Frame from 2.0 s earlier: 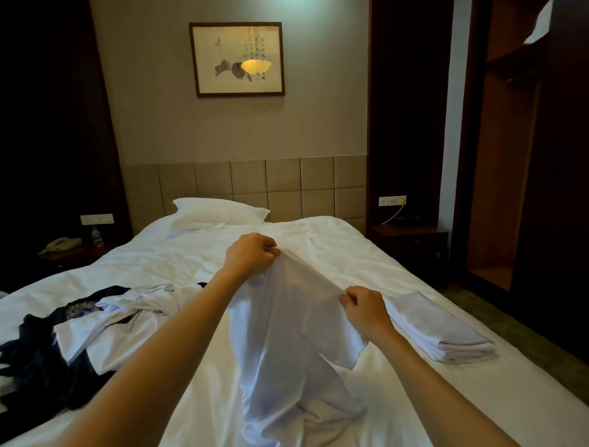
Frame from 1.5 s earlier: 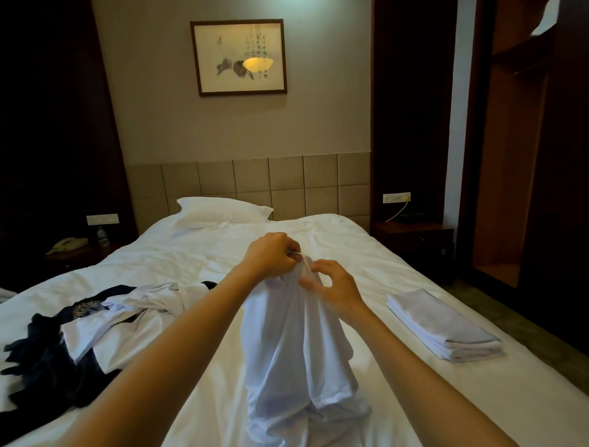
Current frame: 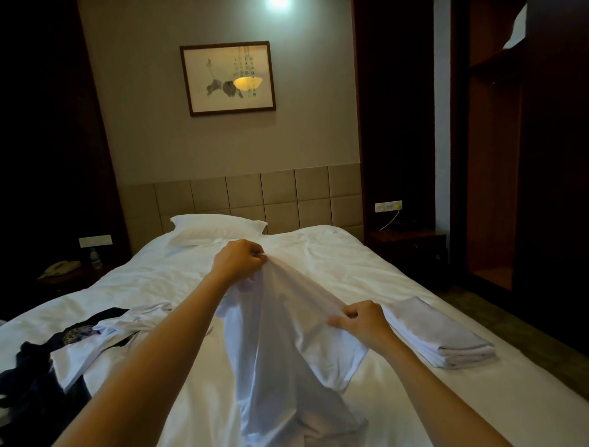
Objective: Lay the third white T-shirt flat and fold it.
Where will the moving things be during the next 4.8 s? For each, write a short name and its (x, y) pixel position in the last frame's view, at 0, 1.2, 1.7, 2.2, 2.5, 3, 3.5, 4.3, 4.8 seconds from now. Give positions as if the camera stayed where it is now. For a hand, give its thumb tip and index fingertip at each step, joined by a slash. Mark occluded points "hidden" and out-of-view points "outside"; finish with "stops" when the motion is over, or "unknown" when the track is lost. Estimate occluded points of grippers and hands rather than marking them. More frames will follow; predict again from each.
plain white T-shirt: (287, 355) (271, 262) (276, 227) (292, 201) (308, 247) (308, 309) (317, 345) (287, 356) (319, 367)
left hand: (262, 251)/(263, 253) (216, 176)/(213, 178) (182, 125)/(186, 130) outside (231, 115)/(238, 114) (260, 238)/(263, 241) (283, 296)/(286, 299) (266, 311)/(268, 315) (307, 309)/(303, 294)
right hand: (323, 317)/(358, 321) (395, 208)/(391, 213) (413, 146)/(403, 149) (464, 33)/(452, 41) (442, 126)/(436, 130) (388, 245)/(389, 250) (376, 306)/(375, 306) (302, 309)/(303, 310) (339, 306)/(341, 298)

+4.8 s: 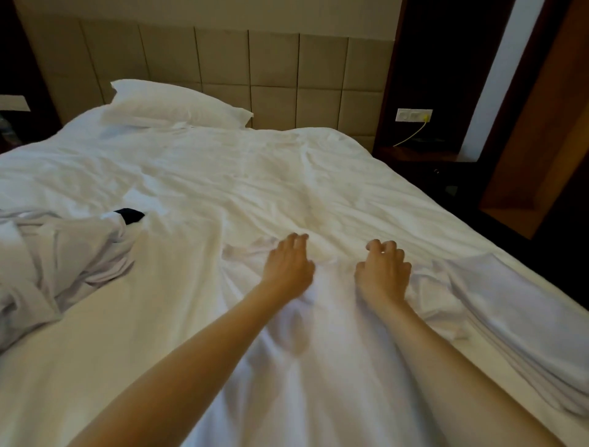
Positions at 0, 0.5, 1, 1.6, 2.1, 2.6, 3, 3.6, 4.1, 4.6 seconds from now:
plain white T-shirt: (318, 359) (294, 334) (293, 330) (290, 323) (302, 328) (287, 328) (321, 350) (291, 351) (294, 363) (319, 368)
left hand: (309, 256)/(303, 227) (372, 356)/(375, 301) (407, 276)/(407, 288) (380, 244)/(380, 246) (433, 258)/(457, 257) (405, 275)/(394, 250) (341, 282)/(324, 259) (362, 301)/(353, 272) (365, 311)/(354, 280) (337, 276)/(337, 275)
right hand: (366, 258)/(371, 243) (452, 275)/(449, 284) (440, 304)/(435, 275) (461, 282)/(456, 285) (445, 226)/(409, 259) (441, 281)/(444, 269) (444, 269)/(453, 247) (400, 290)/(417, 274) (430, 291)/(439, 293) (399, 251)/(399, 231)

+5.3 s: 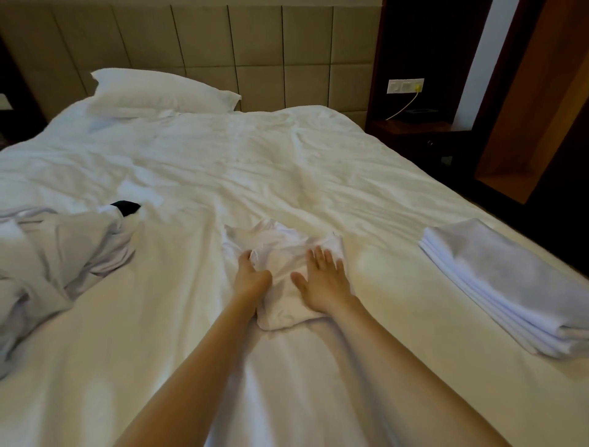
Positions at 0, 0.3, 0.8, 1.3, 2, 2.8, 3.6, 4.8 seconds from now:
plain white T-shirt: (290, 346) (297, 347) (295, 343) (305, 357) (319, 438) outside outside outside
left hand: (275, 272)/(257, 250) (313, 269)/(308, 249) (271, 259)/(265, 227) (273, 283)/(257, 258) (252, 393)/(226, 354) outside outside outside
right hand: (297, 267)/(311, 243) (317, 254)/(321, 233) (308, 264)/(316, 242) (322, 278)/(336, 254) (351, 376)/(372, 332) outside outside outside

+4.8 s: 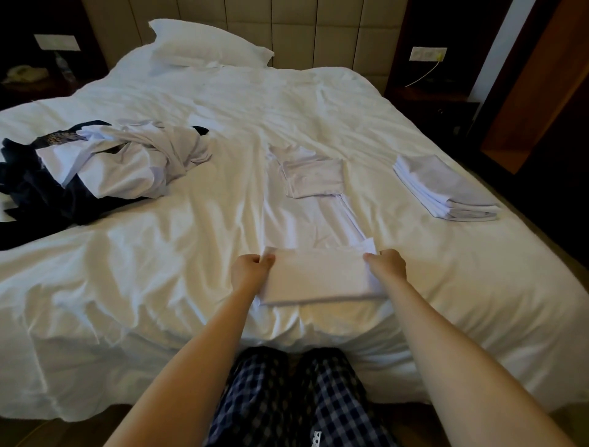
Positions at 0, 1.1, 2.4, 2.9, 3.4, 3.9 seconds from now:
plain white T-shirt: (315, 235) (309, 241) (315, 220) (317, 252) (319, 256) (319, 257)
left hand: (270, 254)/(268, 271) (280, 191)/(260, 198) (284, 167)/(282, 165) (290, 216)/(290, 218) (287, 238)/(309, 218) (291, 200)/(285, 193)
right hand: (369, 254)/(378, 259) (327, 193)/(347, 197) (333, 167)/(339, 166) (333, 214)/(329, 207) (334, 223)/(322, 217) (327, 207)/(349, 189)

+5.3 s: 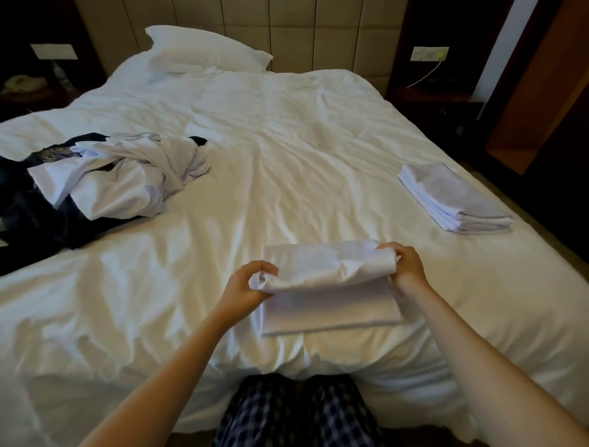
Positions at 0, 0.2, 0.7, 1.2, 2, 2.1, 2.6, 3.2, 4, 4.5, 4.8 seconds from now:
plain white T-shirt: (329, 286) (326, 283) (332, 286) (324, 291) (327, 287) (329, 290) (324, 287) (352, 249) (445, 203) (454, 183) (443, 193)
left hand: (279, 290)/(282, 277) (267, 308)/(287, 297) (297, 278)/(304, 249) (308, 276)/(297, 251) (273, 297)/(279, 300) (281, 304)/(287, 308) (259, 307)/(280, 289) (331, 264)/(327, 256) (429, 186)/(433, 176) (445, 154)/(445, 155) (435, 187)/(429, 185)
right hand: (385, 261)/(374, 250) (395, 278)/(378, 268) (379, 288)/(390, 271) (330, 268)/(337, 245) (363, 282)/(364, 283) (368, 285)/(368, 289) (372, 292)/(364, 292) (408, 254)/(407, 243) (498, 199)/(497, 191) (483, 181)/(481, 182) (471, 195)/(468, 199)

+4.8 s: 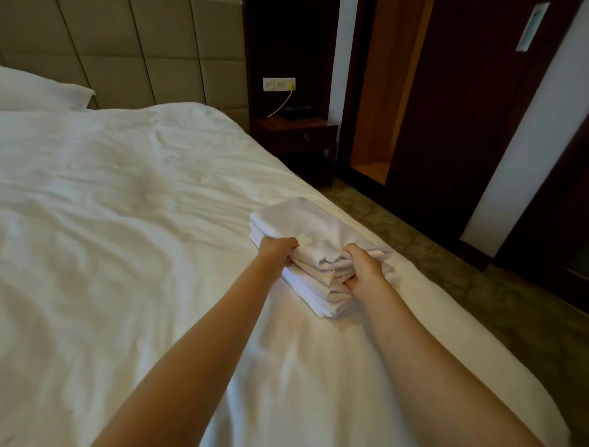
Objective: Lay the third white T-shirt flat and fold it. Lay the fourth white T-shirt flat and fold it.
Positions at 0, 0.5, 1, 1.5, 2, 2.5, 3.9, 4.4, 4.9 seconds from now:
left hand: (296, 244)/(290, 242) (313, 250)/(270, 221) (296, 251)/(287, 227) (175, 279)/(167, 240) outside unknown
right hand: (341, 249)/(339, 256) (352, 255)/(400, 248) (324, 257)/(331, 236) (235, 282)/(248, 243) outside unknown

